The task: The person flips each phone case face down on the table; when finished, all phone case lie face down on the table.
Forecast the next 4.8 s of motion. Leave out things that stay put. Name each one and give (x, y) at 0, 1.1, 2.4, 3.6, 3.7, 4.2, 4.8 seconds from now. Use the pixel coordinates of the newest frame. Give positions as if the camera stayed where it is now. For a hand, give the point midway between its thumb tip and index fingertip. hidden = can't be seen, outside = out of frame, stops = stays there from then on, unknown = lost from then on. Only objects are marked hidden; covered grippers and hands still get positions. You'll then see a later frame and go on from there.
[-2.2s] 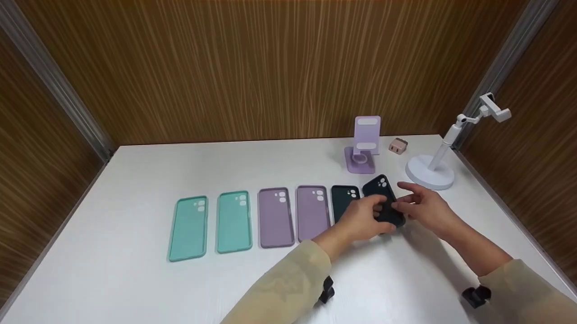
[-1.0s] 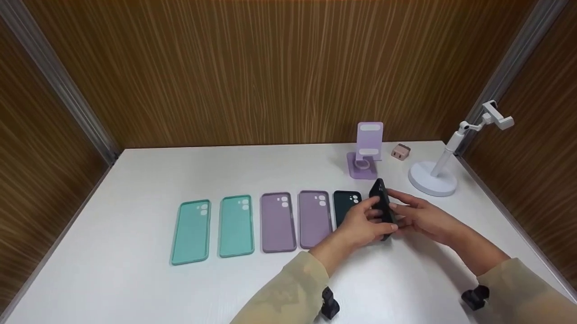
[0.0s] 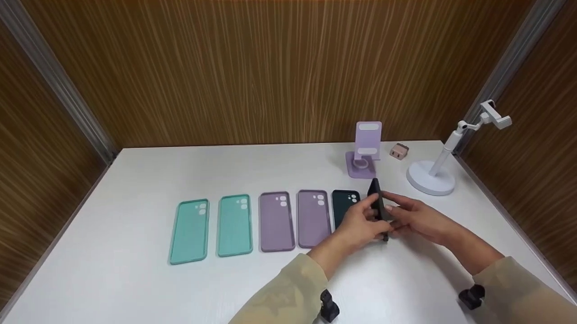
left hand: (389, 206) (381, 207) (380, 214) (379, 214) (379, 214) (381, 211) (360, 202)

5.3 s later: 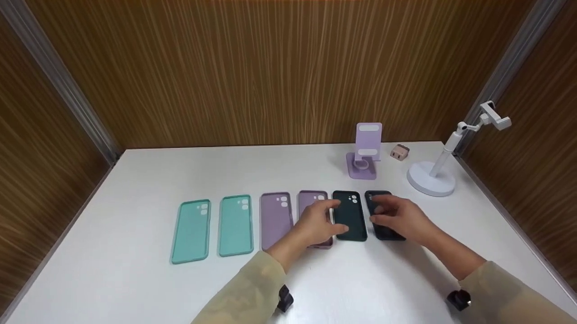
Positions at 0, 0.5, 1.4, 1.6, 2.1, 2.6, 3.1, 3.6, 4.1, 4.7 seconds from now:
right hand: (376, 205) (366, 213) (365, 216) (364, 216) (364, 216) (364, 214) (362, 213) (368, 213) (366, 206) (366, 203)

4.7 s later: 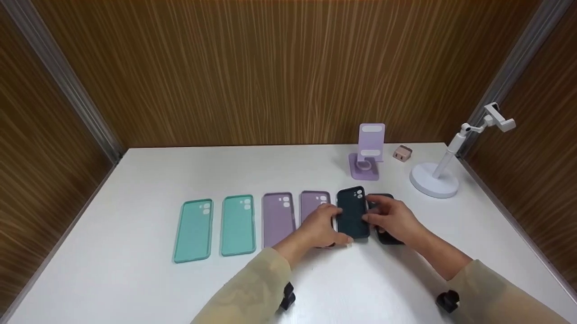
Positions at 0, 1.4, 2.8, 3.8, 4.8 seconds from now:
left hand: (351, 222) (370, 217) (362, 211) (356, 205) (352, 206)

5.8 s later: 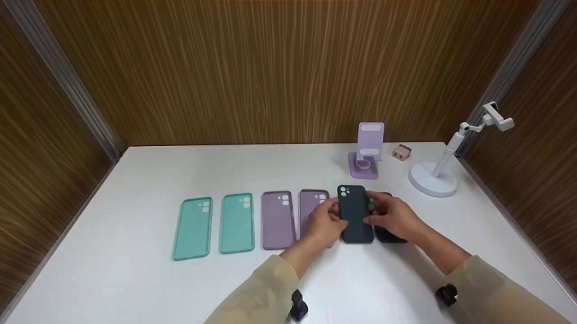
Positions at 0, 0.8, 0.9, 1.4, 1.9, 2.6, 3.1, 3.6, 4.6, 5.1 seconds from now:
left hand: (348, 208) (347, 209) (347, 209) (347, 210) (347, 210) (349, 203) (320, 205) (313, 217) (314, 225) (314, 229)
right hand: (370, 203) (368, 205) (368, 206) (367, 206) (367, 207) (368, 207) (364, 201) (339, 210) (334, 217) (333, 218)

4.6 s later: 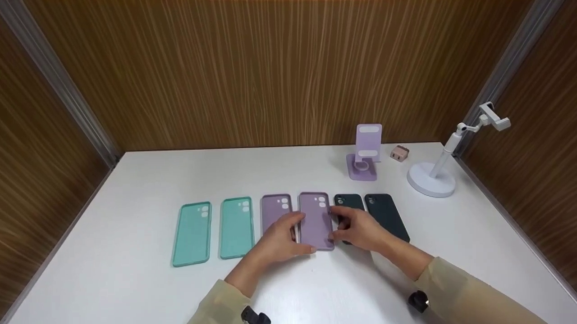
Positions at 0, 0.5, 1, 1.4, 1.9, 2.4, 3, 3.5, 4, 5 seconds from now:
left hand: (314, 228) (314, 232) (314, 231) (313, 231) (314, 231) (314, 230) (320, 221) (335, 219) (328, 214) (328, 205)
right hand: (334, 219) (333, 220) (334, 220) (332, 217) (330, 213) (333, 209) (335, 209) (338, 208) (333, 204) (328, 201)

